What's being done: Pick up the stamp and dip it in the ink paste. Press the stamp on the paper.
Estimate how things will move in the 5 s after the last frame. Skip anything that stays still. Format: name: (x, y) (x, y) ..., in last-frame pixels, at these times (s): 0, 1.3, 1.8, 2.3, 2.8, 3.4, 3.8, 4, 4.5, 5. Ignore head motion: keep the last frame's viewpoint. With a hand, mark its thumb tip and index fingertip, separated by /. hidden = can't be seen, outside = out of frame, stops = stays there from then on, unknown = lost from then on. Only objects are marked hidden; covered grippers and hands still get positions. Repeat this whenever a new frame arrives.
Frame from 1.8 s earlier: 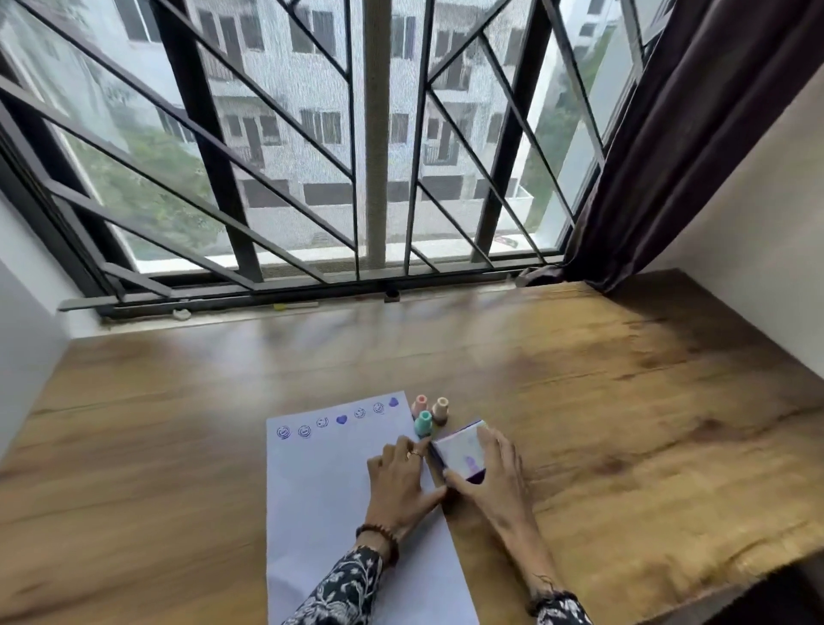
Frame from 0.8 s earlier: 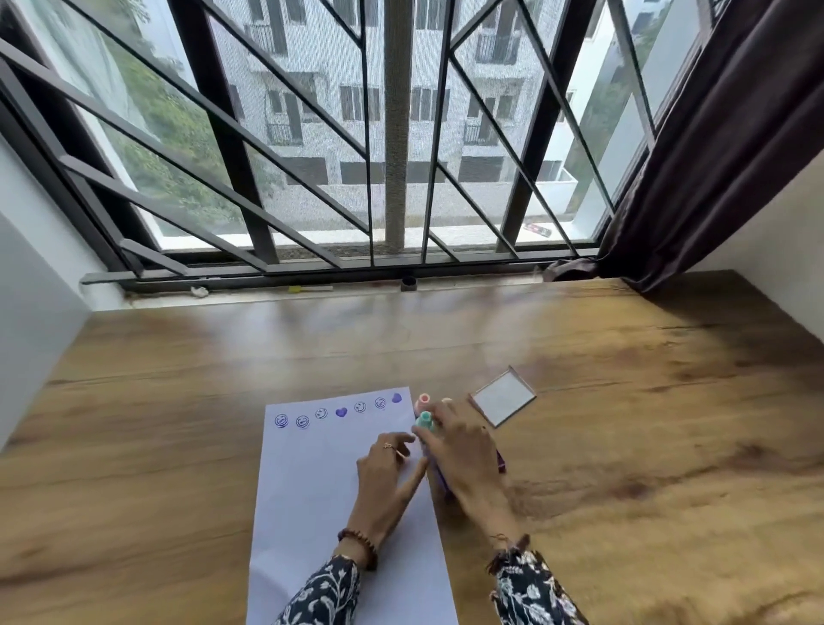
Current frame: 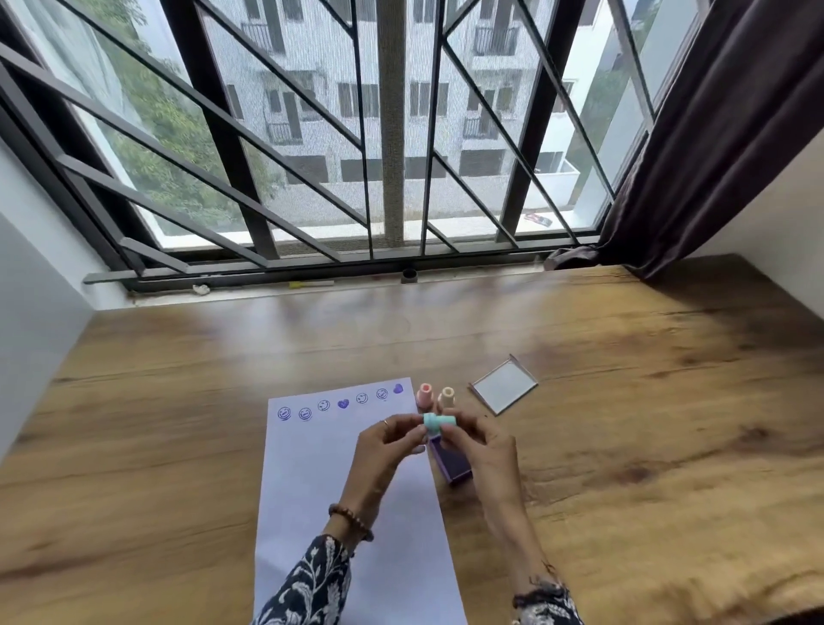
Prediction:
teal stamp: (439, 423) (458, 466) (459, 465) (458, 463) (456, 464) (457, 452) (353, 449) (310, 471) (276, 491) (275, 491)
white sheet of paper: (353, 500) (353, 500) (353, 500) (353, 500) (353, 500) (353, 500) (358, 502) (369, 515) stops
left hand: (425, 428)/(432, 421) (454, 480)/(431, 427) (453, 479)/(429, 429) (450, 478)/(429, 429) (449, 479)/(429, 430) (375, 462)/(374, 424) (286, 511)/(268, 447) (303, 538)/(267, 478) (287, 559)/(254, 495) (303, 567)/(257, 503)
right hand: (441, 424)/(439, 409) (454, 470)/(455, 450) (455, 467)/(452, 448) (454, 455)/(452, 440) (451, 457)/(450, 452) (447, 452)/(450, 442) (340, 452)/(338, 445) (290, 475)/(292, 466) (256, 494)/(259, 479) (261, 490)/(261, 480)

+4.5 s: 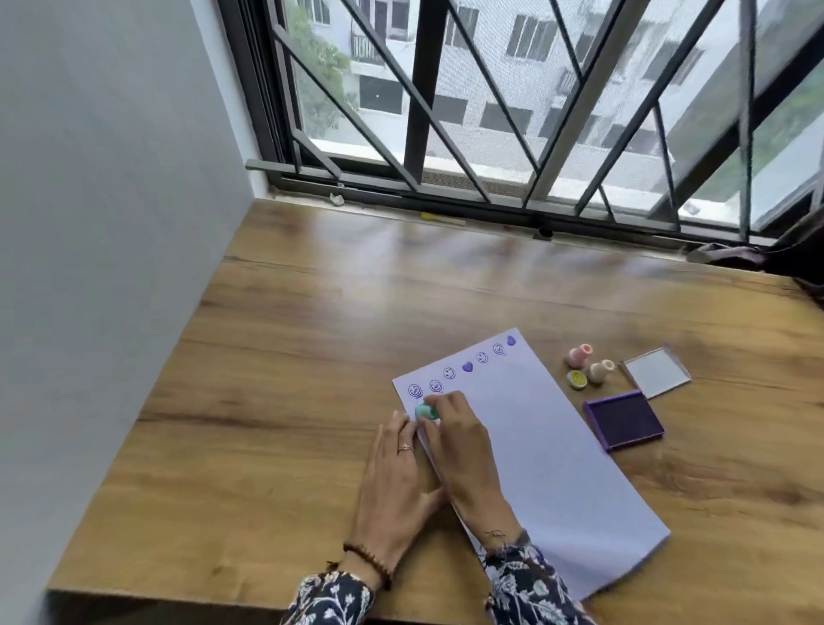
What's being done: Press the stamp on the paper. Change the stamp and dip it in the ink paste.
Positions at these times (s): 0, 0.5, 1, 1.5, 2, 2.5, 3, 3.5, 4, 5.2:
teal stamp: (425, 412) (419, 410) (416, 408) (498, 375) (626, 382) (638, 383) (618, 369) (592, 369) (550, 365) (556, 365)
cream stamp: (600, 371) (600, 371) (600, 371) (600, 371) (600, 371) (600, 371) (604, 371) (608, 370) (612, 370) (631, 413)
stamp cap with yellow-green face: (577, 379) (577, 379) (577, 379) (577, 379) (578, 378) (591, 369) (590, 366) hidden hidden hidden
left hand: (457, 478)/(415, 412) (458, 487)/(413, 419) (460, 478)/(412, 422) (457, 481)/(415, 425) (589, 381)/(587, 357) (605, 372)/(598, 369) (604, 369)/(603, 361) (591, 385)/(590, 367) (553, 374)/(538, 352) (569, 419)/(559, 398)
right hand: (423, 412)/(423, 399) (423, 409)/(419, 400) (421, 398)/(417, 394) (498, 377)/(490, 370) (632, 382)/(626, 371) (635, 382)/(635, 374) (619, 374)/(617, 359) (613, 363)/(614, 345) (614, 366)/(612, 359) (637, 408)/(629, 406)

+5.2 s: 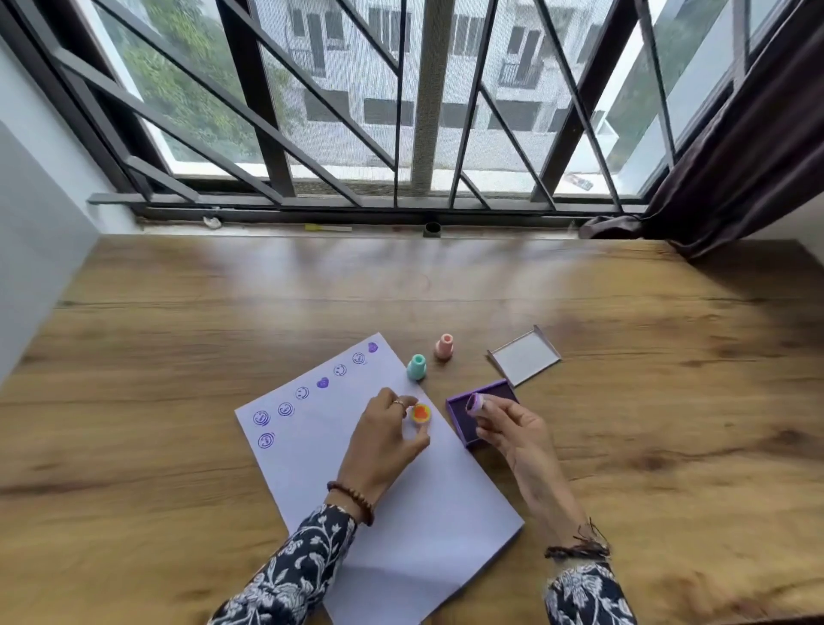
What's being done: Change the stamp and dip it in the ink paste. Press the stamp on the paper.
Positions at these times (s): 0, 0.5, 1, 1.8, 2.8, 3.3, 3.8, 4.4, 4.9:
cream stamp: (480, 406) (476, 423) (469, 423) (420, 425) (283, 430) (280, 432) (380, 412) (452, 420) (445, 403)
left hand: (424, 421)/(417, 400) (473, 440)/(450, 389) (469, 436)/(448, 390) (356, 466)/(320, 405) (278, 485)/(235, 416) (278, 486)/(239, 419) (321, 447)/(304, 405) (420, 412)/(415, 410) (429, 400)/(434, 402)
right hand: (480, 400)/(472, 400) (478, 419)/(473, 414) (476, 411)/(472, 417) (408, 423)/(413, 415) (288, 418)/(293, 422) (288, 420)/(283, 425) (375, 410)/(367, 411) (450, 415)/(443, 416) (441, 409)/(438, 395)

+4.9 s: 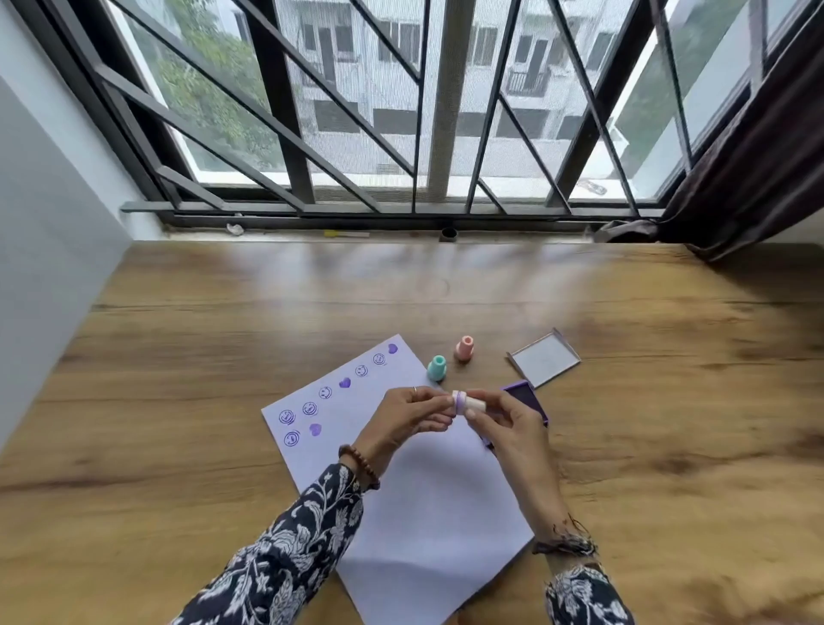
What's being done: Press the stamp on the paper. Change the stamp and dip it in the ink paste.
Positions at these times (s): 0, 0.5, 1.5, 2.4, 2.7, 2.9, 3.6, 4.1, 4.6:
cream stamp: (469, 403) (474, 394) (470, 374) stops
pink stamp: (463, 348) (463, 348) (464, 331) (513, 408) (497, 409) (490, 408) (483, 405) (391, 410) (330, 407)
left hand: (453, 400)/(458, 402) (463, 397)/(469, 393) (443, 373)/(444, 365) (450, 415)/(453, 392) (495, 441)/(472, 381) (492, 440)/(473, 387) (488, 442)/(475, 393) (357, 450)/(327, 405) (313, 463)/(278, 405)
right hand: (465, 409)/(463, 395) (467, 392)/(467, 389) (465, 327)/(463, 323) (517, 402)/(506, 402) (495, 402)/(497, 409) (492, 394)/(493, 401) (485, 389)/(485, 399) (383, 406)/(385, 401) (325, 400)/(329, 405)

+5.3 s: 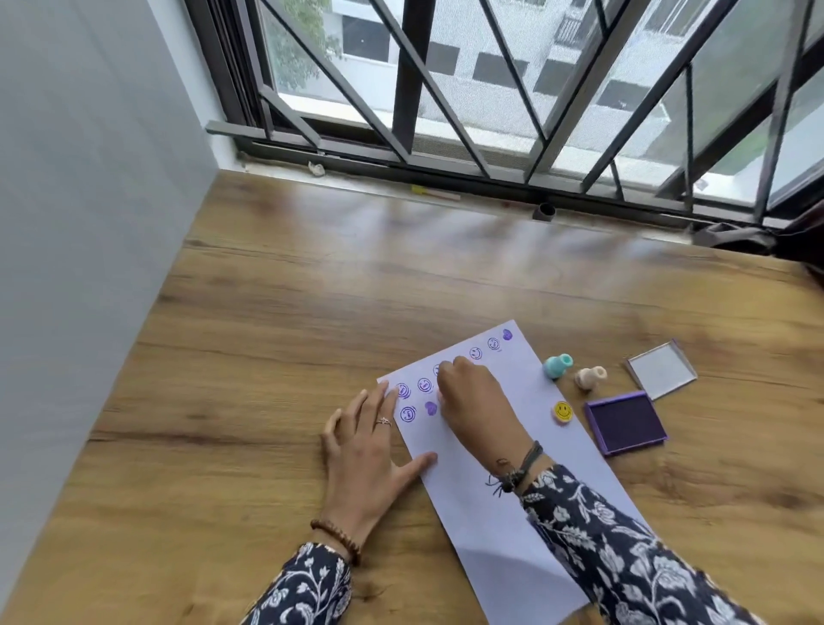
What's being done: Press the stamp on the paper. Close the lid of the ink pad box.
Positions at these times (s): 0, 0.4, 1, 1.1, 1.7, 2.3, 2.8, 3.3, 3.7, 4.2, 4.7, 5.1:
white ink pad lid: (662, 370) (662, 370) (662, 370) (662, 370) (662, 370) (662, 370) (658, 370) (680, 380) (642, 427) (625, 428) stops
pink stamp: (442, 397) (457, 376) (630, 404) (628, 407) (627, 404) (622, 364) (611, 360) stops
stamp cap with yellow smiley: (563, 412) (563, 412) (564, 411) (560, 411) (601, 399) hidden hidden hidden hidden hidden hidden hidden
left hand: (432, 453)/(394, 389) (435, 449)/(395, 382) (580, 416)/(570, 389) (575, 418)/(570, 396) (612, 398)/(620, 397) (623, 452)/(604, 387) (612, 451)/(589, 389) (606, 450)/(579, 395) (604, 452)/(580, 396) (598, 446)/(579, 393) stops
right hand: (442, 383)/(445, 382) (449, 378)/(452, 381) (640, 403)/(638, 403) (634, 408)/(634, 407) (639, 405)/(632, 393) (631, 356)/(625, 348) (695, 375)/(702, 366) (711, 387)/(714, 372) (625, 472)/(630, 444) (603, 448)/(622, 435) (604, 448)/(627, 416) (606, 446)/(631, 408)

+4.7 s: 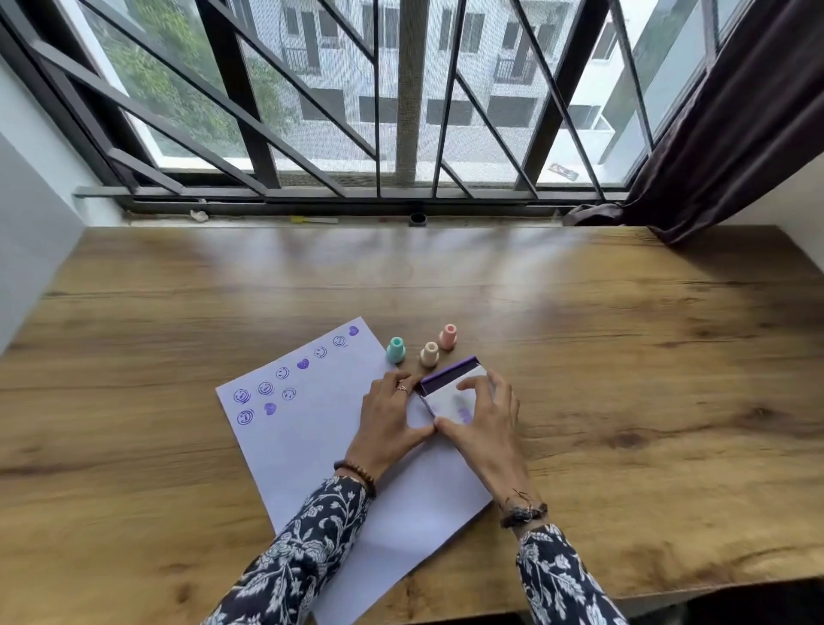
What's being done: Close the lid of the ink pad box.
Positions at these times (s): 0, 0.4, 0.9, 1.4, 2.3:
white ink pad lid: (457, 397) (457, 393) (459, 389) (457, 384) (453, 380)
right hand: (438, 418)/(458, 384) (439, 415)/(461, 376) (444, 412)/(466, 368) (443, 406)/(463, 362) (439, 400)/(459, 356)

